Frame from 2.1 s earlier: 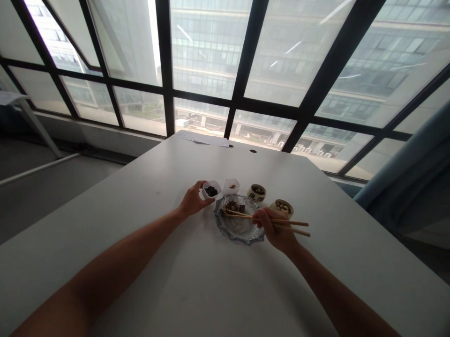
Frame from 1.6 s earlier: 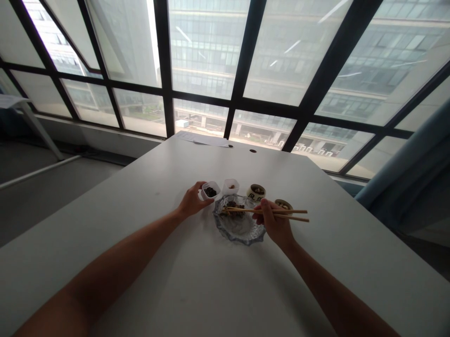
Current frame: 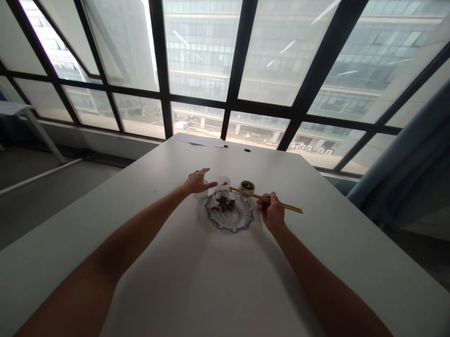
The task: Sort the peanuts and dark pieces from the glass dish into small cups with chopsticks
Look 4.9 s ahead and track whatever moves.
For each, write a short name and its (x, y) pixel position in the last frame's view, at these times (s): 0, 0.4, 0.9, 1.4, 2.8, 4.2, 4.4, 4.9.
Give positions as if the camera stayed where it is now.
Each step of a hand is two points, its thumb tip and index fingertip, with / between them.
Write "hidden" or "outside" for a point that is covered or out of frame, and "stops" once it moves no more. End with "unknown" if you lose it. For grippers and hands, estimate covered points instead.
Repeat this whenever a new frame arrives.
pair of wooden chopsticks: (266, 199) (282, 197) (285, 196) (305, 192) (260, 203) (296, 192) (296, 194) (283, 198)
small brown peanut piece: (231, 189) (247, 179) (249, 178) (260, 183) hidden hidden hidden hidden
left hand: (215, 185)/(209, 169) (222, 188)/(227, 171) (221, 187)/(225, 170) (223, 187)/(219, 172) (209, 193)/(199, 178) (245, 194)/(240, 177) (252, 195)/(244, 184) (250, 199)/(248, 182)
right hand: (272, 188)/(265, 197) (291, 187)/(280, 194) (295, 186)/(284, 193) (312, 178)/(300, 187) (250, 195)/(248, 204) (299, 178)/(288, 189) (299, 179)/(287, 190) (275, 190)/(272, 197)

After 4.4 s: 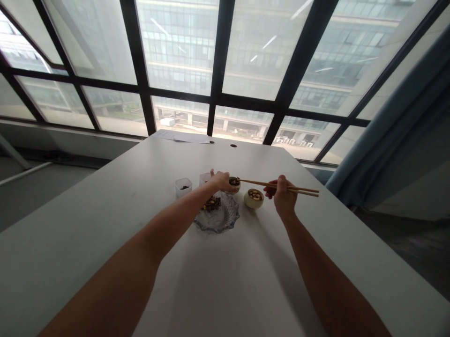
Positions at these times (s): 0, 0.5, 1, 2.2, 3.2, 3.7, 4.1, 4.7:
pair of wooden chopsticks: (279, 187) (267, 193) (258, 195) (264, 189) (251, 196) (245, 202) stops
left hand: (238, 191)/(230, 180) (236, 195)/(234, 178) (233, 190)/(229, 177) (189, 193)/(183, 183) stops
right hand: (282, 172)/(271, 184) (258, 184)/(256, 192) (251, 183)/(248, 195) (267, 175)/(259, 187) (243, 188)/(240, 196) (233, 195)/(235, 206) stops

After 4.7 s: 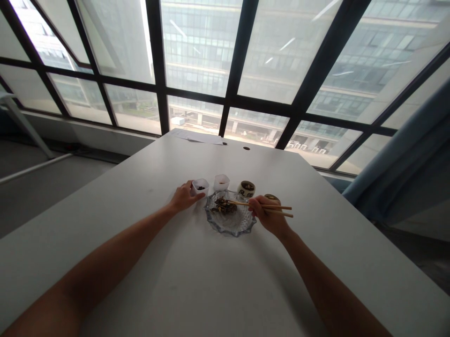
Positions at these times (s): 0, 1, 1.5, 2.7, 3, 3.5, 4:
pair of wooden chopsticks: (261, 207) (261, 203) (240, 199) (250, 206) (257, 202) (262, 202) (293, 199)
left hand: (204, 194)/(198, 185) (203, 197)/(199, 182) (205, 198)/(200, 184) (204, 196)/(199, 187) (205, 196)/(200, 186) (202, 195)/(198, 182) (235, 188)/(231, 173)
right hand: (250, 200)/(251, 210) (258, 191)/(250, 198) (224, 192)/(225, 201) (237, 200)/(243, 210) (251, 189)/(247, 200) (264, 190)/(258, 200) (299, 187)/(283, 195)

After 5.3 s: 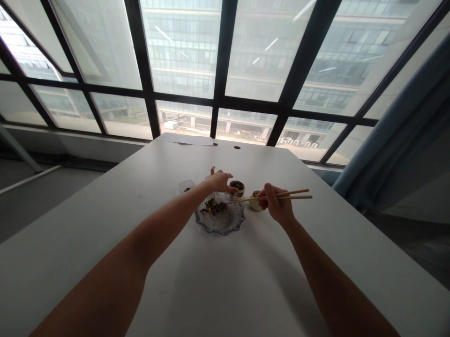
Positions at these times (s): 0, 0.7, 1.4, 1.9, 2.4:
pair of wooden chopsticks: (271, 197) (257, 202) (255, 203) (250, 207) (261, 197)
left hand: (236, 191)/(233, 178) (189, 189)/(184, 179) (192, 194)/(184, 181) stops
right hand: (266, 183)/(259, 198) (249, 191)/(246, 203) (247, 192)/(245, 205) (239, 197)/(240, 210) (259, 182)/(254, 197)

